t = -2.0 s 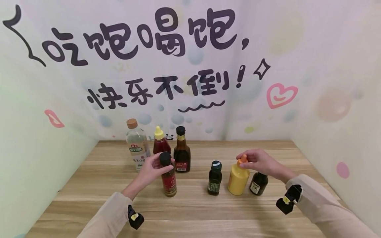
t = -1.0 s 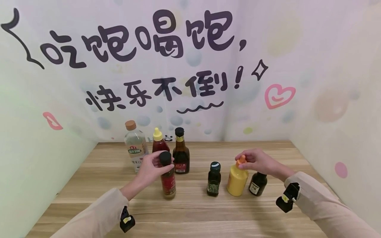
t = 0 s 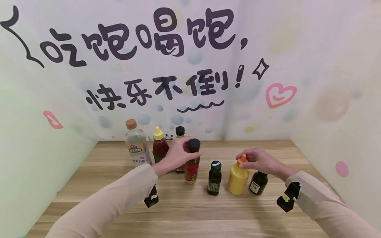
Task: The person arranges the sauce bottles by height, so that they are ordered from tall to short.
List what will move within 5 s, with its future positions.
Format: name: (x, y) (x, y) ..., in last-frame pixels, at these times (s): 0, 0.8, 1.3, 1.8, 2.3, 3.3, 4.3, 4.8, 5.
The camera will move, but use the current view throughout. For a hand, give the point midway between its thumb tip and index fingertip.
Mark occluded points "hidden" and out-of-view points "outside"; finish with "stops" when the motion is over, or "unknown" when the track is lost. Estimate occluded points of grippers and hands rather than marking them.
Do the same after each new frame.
slim oil bottle with red label and black cap: (192, 163) (201, 159) stops
yellow squeeze bottle with orange cap: (239, 177) (238, 177) (238, 177) (239, 177) (239, 177) (239, 177) (237, 163) (229, 155) (225, 155)
left hand: (198, 149) (207, 144) (206, 142) (205, 140) stops
right hand: (236, 163) (236, 163) (237, 163) (237, 163) (237, 163) (237, 164) (236, 148) (228, 141) (224, 141)

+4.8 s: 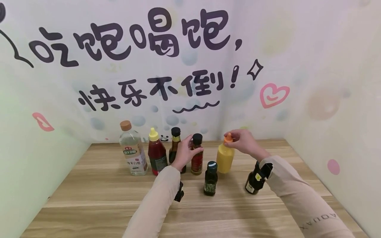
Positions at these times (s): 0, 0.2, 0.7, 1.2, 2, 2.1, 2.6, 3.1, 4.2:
yellow squeeze bottle with orange cap: (225, 155) (221, 155) (215, 156) stops
left hand: (199, 141) (199, 141) (198, 142) (199, 142) (200, 143) (199, 142) (198, 141) (192, 146) (217, 167)
right hand: (224, 141) (220, 142) (213, 143) (212, 145) (213, 145) (212, 145) (214, 142) (224, 137) (252, 162)

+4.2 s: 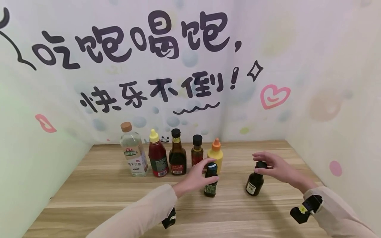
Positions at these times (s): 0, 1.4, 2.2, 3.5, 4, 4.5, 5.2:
small dark green bottle with blue-marked cap: (211, 180) (211, 181) (220, 183) (233, 166) (234, 164) stops
left hand: (217, 168) (215, 170) (225, 171) (238, 156) (239, 153) stops

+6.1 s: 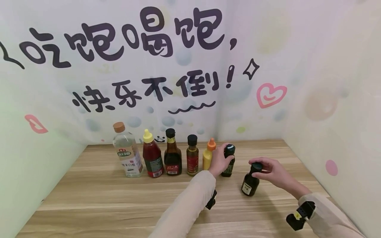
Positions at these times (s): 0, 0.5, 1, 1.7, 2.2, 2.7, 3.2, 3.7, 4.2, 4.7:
small black bottle with white label: (252, 180) (252, 180) (252, 181) (251, 167) (246, 163) (243, 162) stops
right hand: (250, 168) (250, 169) (250, 169) (249, 154) (244, 151) (242, 151) (241, 150) (240, 151) (241, 150) (245, 149)

